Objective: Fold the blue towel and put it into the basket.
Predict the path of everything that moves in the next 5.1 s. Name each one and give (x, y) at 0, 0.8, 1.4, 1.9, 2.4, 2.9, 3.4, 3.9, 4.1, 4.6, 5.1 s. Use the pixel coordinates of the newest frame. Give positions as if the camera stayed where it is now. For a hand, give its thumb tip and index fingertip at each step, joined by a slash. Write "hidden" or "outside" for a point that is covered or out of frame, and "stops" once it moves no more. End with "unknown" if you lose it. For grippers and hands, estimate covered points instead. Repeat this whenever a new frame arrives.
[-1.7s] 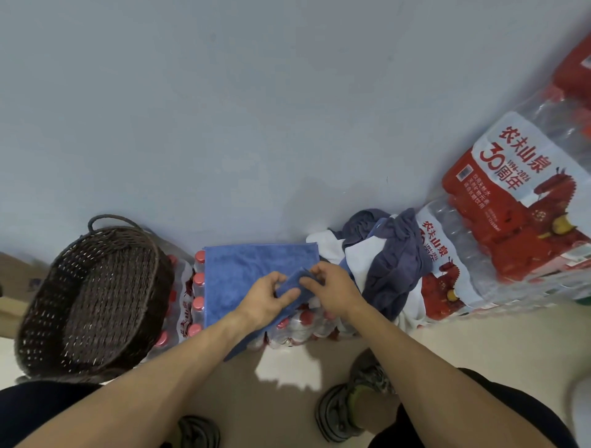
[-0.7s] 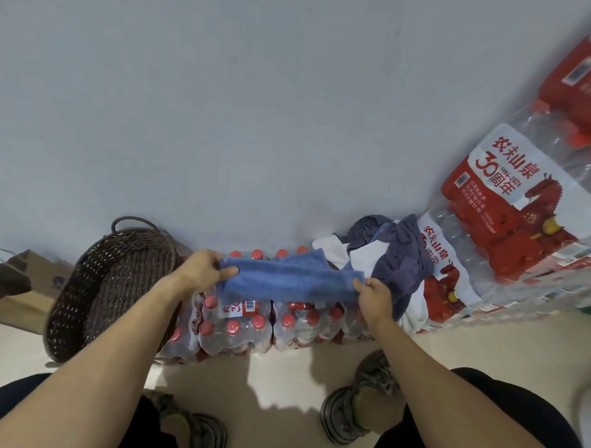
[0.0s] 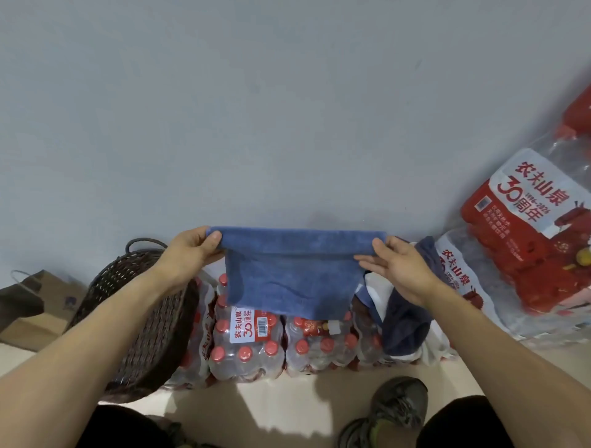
blue towel: (294, 270) (289, 327) (287, 315) (287, 318) (289, 316) (291, 313) (290, 312) (299, 314) (299, 309) (275, 305) (269, 305)
left hand: (221, 236)/(232, 240) (228, 346)/(215, 352) (232, 291)/(229, 299) (244, 299)/(245, 281) (253, 296)/(246, 290) (245, 280)/(232, 285) (297, 324)/(296, 304) (303, 327)/(299, 300) (303, 315)/(301, 296) (268, 288)/(268, 295) (250, 291)/(246, 294)
right hand: (372, 241)/(363, 248) (368, 363)/(370, 358) (343, 298)/(344, 308) (335, 293)/(351, 303) (344, 294)/(346, 297) (350, 288)/(349, 292) (333, 299)/(336, 305) (352, 302)/(355, 307) (342, 287)/(344, 292) (277, 307)/(275, 295) (264, 318)/(270, 301)

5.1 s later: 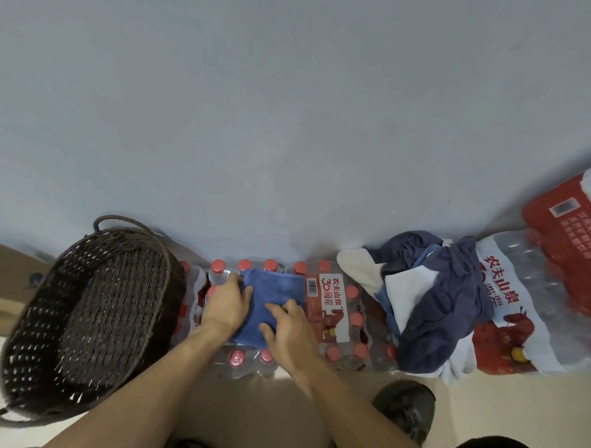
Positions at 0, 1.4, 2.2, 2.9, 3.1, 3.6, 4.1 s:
blue towel: (268, 305) (324, 370) (327, 329) (329, 331) (328, 338) (325, 343) (328, 343)
left hand: (247, 285)/(242, 289) (311, 355)/(313, 346) (322, 377)/(320, 347) (312, 340)/(309, 340) (310, 329)/(300, 333) (312, 325)/(298, 334) (313, 332)/(293, 334)
right hand: (262, 321)/(269, 299) (357, 368)/(356, 360) (342, 386)/(338, 345) (355, 358)/(357, 347) (350, 339)/(348, 331) (352, 328)/(363, 326) (357, 332)/(369, 332)

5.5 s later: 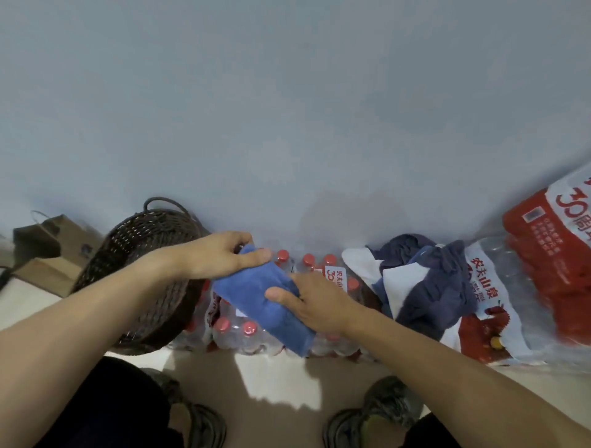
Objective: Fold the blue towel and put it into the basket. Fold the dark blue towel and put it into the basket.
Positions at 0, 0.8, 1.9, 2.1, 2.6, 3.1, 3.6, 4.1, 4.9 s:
blue towel: (263, 297) (118, 306) (131, 307) stops
dark blue towel: (440, 288) (440, 288) (440, 288) (440, 288) (428, 306) (420, 310) (396, 285) (298, 272) (269, 274)
left hand: (275, 255)/(248, 262) (99, 300)/(104, 285) (125, 293)/(128, 290) (170, 257)/(170, 258) (350, 283)/(341, 286) (443, 296)/(425, 267) (413, 264)/(410, 245) (298, 239)/(305, 233) (263, 244)/(251, 227)
right hand: (266, 288)/(288, 304) (137, 299)/(144, 287) (159, 294)/(150, 288) (222, 268)/(224, 261) (433, 280)/(444, 263) (444, 284)/(451, 275) (430, 250)/(424, 234) (328, 251)/(326, 233) (350, 251)/(340, 253)

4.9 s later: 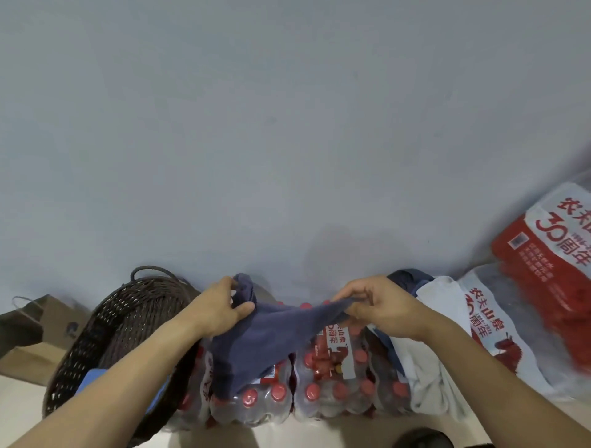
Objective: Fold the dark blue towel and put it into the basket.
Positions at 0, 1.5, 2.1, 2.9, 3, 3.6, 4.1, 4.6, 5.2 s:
dark blue towel: (263, 334) (319, 302) (329, 322) (357, 294) (358, 293) (343, 332) (305, 354) (273, 344) (277, 362)
left hand: (253, 304)/(240, 286) (264, 246)/(273, 262) (299, 257)/(307, 272) (257, 283)/(262, 282) (255, 276)/(253, 282) (243, 308)/(223, 311) (255, 321)/(252, 332) (261, 283)/(253, 286) (281, 286)/(290, 274)
right hand: (342, 303)/(332, 306) (351, 290)/(351, 293) (330, 298)/(330, 255) (482, 222)/(476, 230) (492, 222)/(483, 231) (498, 251)/(489, 256) (346, 339)/(352, 328) (309, 374)/(315, 362) (313, 328)/(312, 314)

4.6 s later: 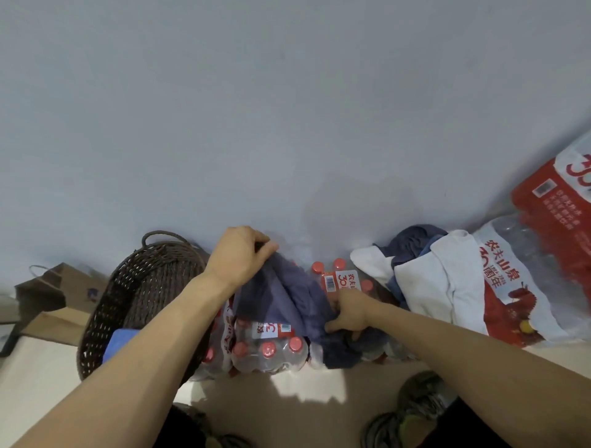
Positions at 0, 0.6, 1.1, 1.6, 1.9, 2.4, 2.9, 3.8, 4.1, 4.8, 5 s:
dark blue towel: (291, 300) (302, 313) (305, 310) (314, 306) (320, 324) (313, 315) (304, 309) (312, 325) (311, 327) (307, 321) (309, 318)
left hand: (274, 242)/(267, 246) (298, 243)/(307, 231) (290, 234)/(300, 215) (243, 229)/(255, 215) (245, 284)/(255, 287) (248, 277)/(251, 266) (248, 271)/(250, 254) (278, 369)/(267, 373) (254, 354)/(254, 361) (251, 342)/(235, 342) (256, 366)/(253, 368)
right hand: (325, 327)/(330, 316) (330, 284)/(327, 271) (330, 316)/(320, 302) (377, 288)/(352, 289) (373, 273)/(370, 275) (358, 268)/(359, 258) (345, 268)/(344, 258) (352, 362)/(363, 355) (361, 351)/(362, 358) (365, 326)/(373, 318) (364, 348)/(382, 341)

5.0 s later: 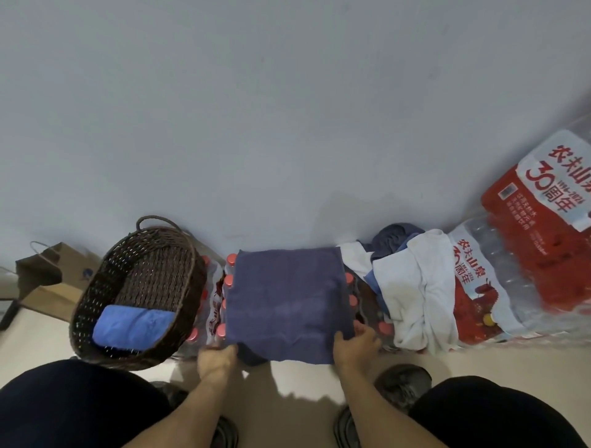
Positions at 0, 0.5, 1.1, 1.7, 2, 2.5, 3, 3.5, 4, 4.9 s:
dark blue towel: (289, 305) (288, 304) (295, 295) (282, 289) (288, 293) (287, 294) (285, 281) (311, 292) (295, 299) (296, 300)
left hand: (237, 346)/(233, 348) (247, 330)/(242, 340) (272, 290)/(263, 275) (290, 255)/(289, 237) (296, 262)/(296, 242) (299, 258)/(299, 238) (281, 221)/(274, 230) (257, 236)/(259, 234) (243, 251)/(236, 270) (242, 249)/(235, 259)
right hand: (338, 335)/(357, 329) (342, 328)/(341, 338) (318, 263)/(324, 258) (295, 267)/(300, 263) (307, 245)/(312, 244) (296, 257)/(295, 257) (296, 307)/(300, 297) (384, 316)/(381, 308) (349, 245)/(343, 241) (338, 246)/(340, 253)

